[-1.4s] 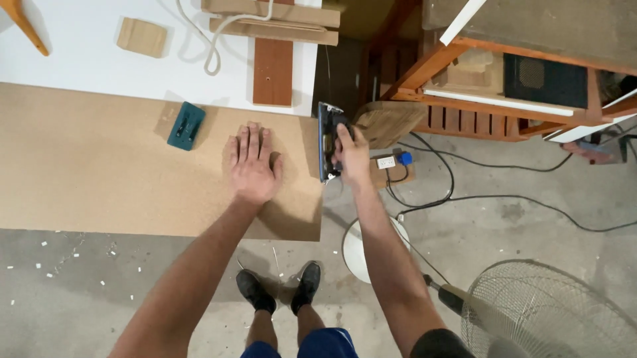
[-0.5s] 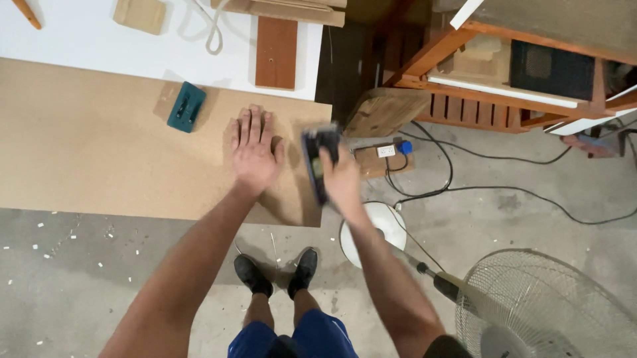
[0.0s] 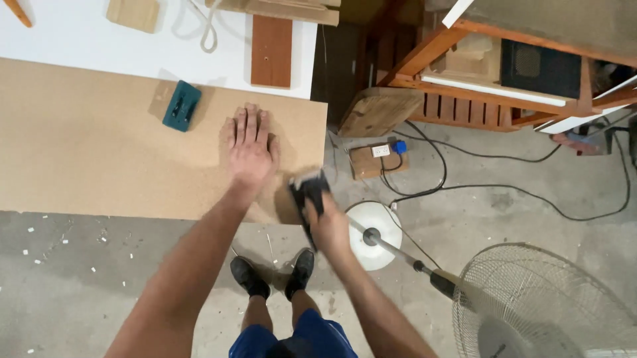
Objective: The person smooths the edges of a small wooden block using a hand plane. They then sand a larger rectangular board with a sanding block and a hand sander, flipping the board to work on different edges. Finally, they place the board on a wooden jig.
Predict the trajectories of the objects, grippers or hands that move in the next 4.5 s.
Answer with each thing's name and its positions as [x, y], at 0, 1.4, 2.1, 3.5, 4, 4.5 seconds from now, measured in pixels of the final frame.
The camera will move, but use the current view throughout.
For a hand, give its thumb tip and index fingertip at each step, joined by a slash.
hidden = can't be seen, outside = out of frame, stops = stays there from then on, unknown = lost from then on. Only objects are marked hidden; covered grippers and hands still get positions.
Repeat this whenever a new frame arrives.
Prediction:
black hand sander: [312, 207] [315, 197] [320, 143] [325, 135] [380, 307] [397, 321]
left hand: [278, 140]/[266, 112] [277, 138]/[267, 111] [277, 137]/[266, 111] [277, 138]/[267, 111] [342, 209]/[333, 165] [344, 213]/[333, 174]
right hand: [308, 190]/[316, 190] [310, 185]/[322, 186] [315, 136]/[325, 141] [321, 125]/[329, 132] [384, 300]/[385, 303] [399, 315]/[400, 317]

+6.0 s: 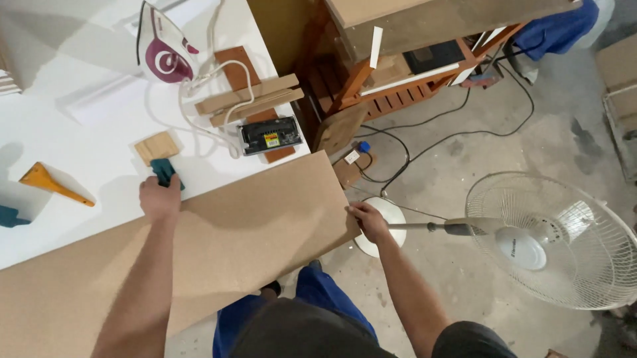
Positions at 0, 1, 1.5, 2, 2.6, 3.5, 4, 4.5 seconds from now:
long MDF board: [174, 264] [163, 289] [159, 290] [172, 282] [179, 272] stops
small teal block edge trimmer: [164, 172] [166, 176] [166, 176] [166, 176] [278, 198] [379, 242] [372, 228] [344, 169]
left hand: [176, 179]/[163, 187] [184, 328]/[194, 298] [196, 229]/[164, 237] [198, 204]/[174, 205] [279, 204]/[270, 203] [313, 201]/[294, 189] [316, 201]/[296, 189] [317, 203]/[297, 189]
right hand: [345, 209]/[348, 207] [356, 214]/[354, 193] [355, 202]/[360, 210] [342, 195]/[352, 196] [318, 202]/[319, 185] [373, 234]/[368, 224] [367, 220]/[363, 210] [339, 163]/[337, 154]

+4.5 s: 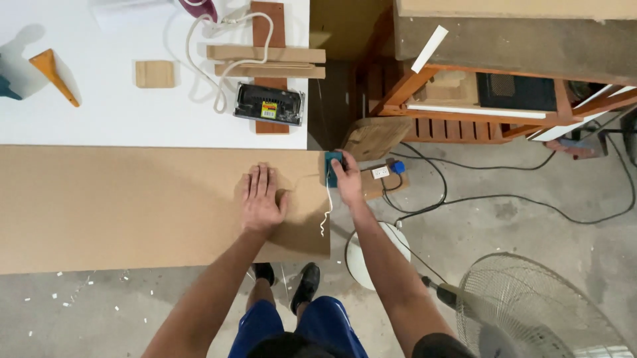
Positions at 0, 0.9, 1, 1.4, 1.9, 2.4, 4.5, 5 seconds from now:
black hand sander: [269, 104] [269, 104] [269, 104] [269, 104] [269, 104] [269, 104] [317, 125] [347, 253]
small teal block edge trimmer: [333, 169] [372, 264] [372, 269] [345, 274] [336, 259] [334, 179] [198, 134] [198, 134]
thin white edge-banding offcut: [327, 207] [310, 170] [308, 190] hidden hidden hidden hidden hidden
left hand: [289, 193]/[273, 169] [296, 197]/[294, 196] [293, 222]/[289, 221] outside/[177, 342] [287, 185]/[279, 165] [290, 187]/[282, 166] [183, 300]/[184, 295] [292, 184]/[279, 159]
right hand: [333, 161]/[337, 152] [377, 255]/[384, 245] [376, 261]/[382, 250] [346, 265]/[347, 251] [337, 250]/[339, 237] [333, 171]/[337, 161] [320, 129]/[319, 119] [353, 241]/[355, 240]

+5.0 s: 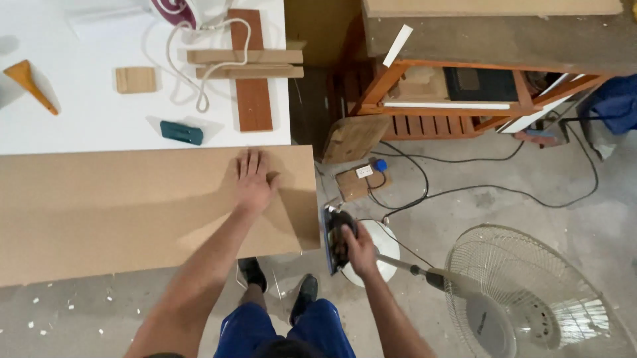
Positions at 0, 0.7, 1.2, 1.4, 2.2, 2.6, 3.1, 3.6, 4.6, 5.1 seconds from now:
black hand sander: [337, 239] [323, 190] [321, 198] [321, 226] [319, 242] [319, 235] [313, 243] [313, 207] [307, 151] [308, 170]
right hand: [342, 226]/[343, 226] [325, 178]/[328, 187] [322, 186]/[323, 195] [322, 218]/[327, 224] [316, 238]/[324, 243] [320, 226]/[321, 233] [306, 237]/[310, 243] [308, 194]/[315, 200] [302, 135]/[309, 141] [303, 158]/[308, 164]

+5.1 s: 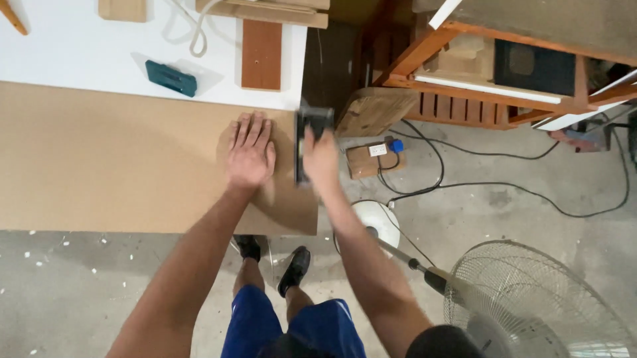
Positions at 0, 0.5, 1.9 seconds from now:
black hand sander: [314, 145] [322, 177] [319, 168]
right hand: [311, 129]/[316, 137] [332, 162]/[325, 172] [317, 155]/[317, 168]

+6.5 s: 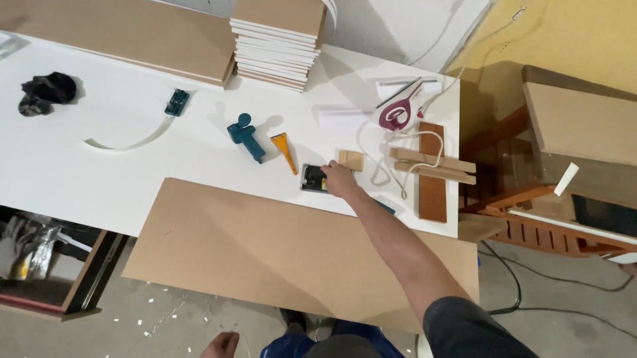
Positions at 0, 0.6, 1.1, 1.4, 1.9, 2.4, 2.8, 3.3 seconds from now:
long MDF board: [294, 257] [272, 248] [293, 257] [297, 222] [262, 214] [243, 207] [264, 212] [235, 209]
left hand: [238, 335]/[236, 337] [291, 307]/[295, 278] [282, 316]/[291, 275] [280, 232]/[282, 224] [201, 195]/[199, 197] [232, 204]/[234, 184] [272, 212]/[272, 207] [251, 213]/[252, 189]
right hand: [329, 177]/[322, 170] [459, 303]/[468, 299] [508, 330]/[496, 324] [513, 276]/[516, 260] [428, 256]/[425, 252] [392, 250]/[393, 242] [431, 252]/[441, 238] [377, 257]/[391, 235]

